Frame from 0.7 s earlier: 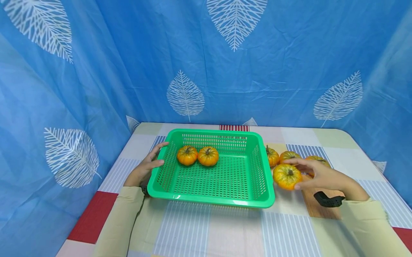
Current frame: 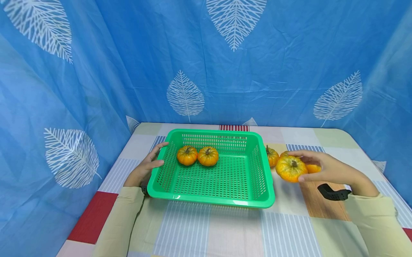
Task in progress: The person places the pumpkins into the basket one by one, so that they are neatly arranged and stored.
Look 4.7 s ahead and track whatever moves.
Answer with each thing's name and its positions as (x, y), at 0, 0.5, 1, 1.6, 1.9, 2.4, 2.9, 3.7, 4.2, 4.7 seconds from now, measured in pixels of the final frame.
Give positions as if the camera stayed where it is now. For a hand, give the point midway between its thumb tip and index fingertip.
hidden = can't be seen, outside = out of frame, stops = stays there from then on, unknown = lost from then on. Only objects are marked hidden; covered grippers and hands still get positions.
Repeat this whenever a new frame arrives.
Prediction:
small orange pumpkin: (291, 168) (284, 163) (277, 160) (263, 158) (257, 157) (247, 155) (238, 151) (233, 150) (231, 153) (231, 156)
right hand: (296, 167) (290, 162) (281, 159) (266, 157) (260, 155) (249, 152) (240, 149) (235, 148) (233, 151) (232, 154)

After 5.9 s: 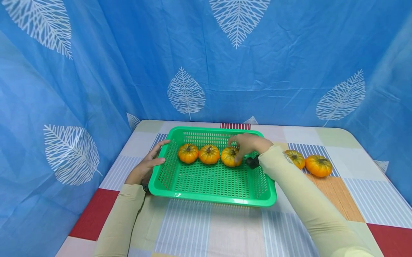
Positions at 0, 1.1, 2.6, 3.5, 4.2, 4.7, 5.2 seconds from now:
right hand: (232, 153) (243, 143) (287, 137) (312, 138) (325, 146) (325, 153) (323, 158)

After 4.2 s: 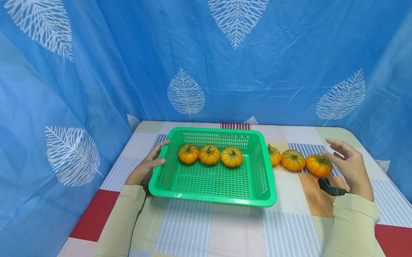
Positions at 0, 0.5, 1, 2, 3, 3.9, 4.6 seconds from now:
small orange pumpkin: (319, 166) (319, 166) (319, 166) (320, 163) (313, 150) (300, 146) (288, 146)
right hand: (325, 145) (325, 152) (323, 158) (325, 158) (317, 146) (304, 143) (293, 143)

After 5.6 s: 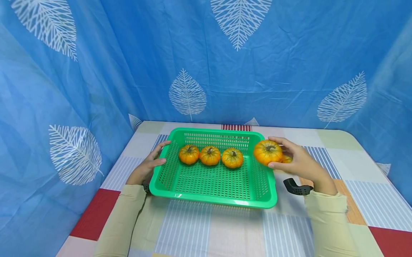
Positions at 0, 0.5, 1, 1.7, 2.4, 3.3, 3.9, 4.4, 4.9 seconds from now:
small orange pumpkin: (268, 153) (260, 157) (251, 157) (234, 162) (214, 166) (201, 169) (196, 175) (189, 176) (184, 174)
right hand: (271, 152) (262, 156) (253, 157) (235, 162) (215, 165) (202, 168) (196, 173) (190, 175) (184, 172)

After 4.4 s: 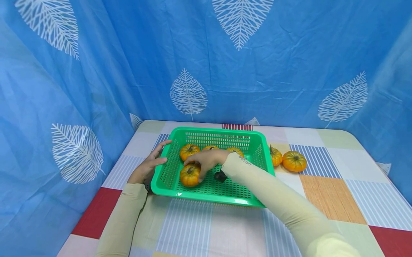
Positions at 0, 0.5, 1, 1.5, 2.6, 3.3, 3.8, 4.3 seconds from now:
right hand: (191, 174) (186, 172) (185, 170) (190, 166) (214, 147) (243, 141) (263, 137) (281, 133)

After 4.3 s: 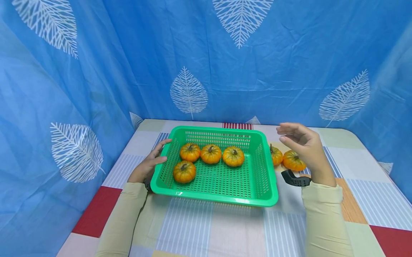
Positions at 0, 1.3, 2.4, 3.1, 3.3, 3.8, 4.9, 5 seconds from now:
small orange pumpkin: (294, 161) (294, 161) (294, 161) (296, 161) (296, 161) (297, 154) (280, 148) (278, 148)
right hand: (282, 132) (298, 143) (296, 153) (296, 157) (296, 155) (299, 149) (284, 142) (281, 143)

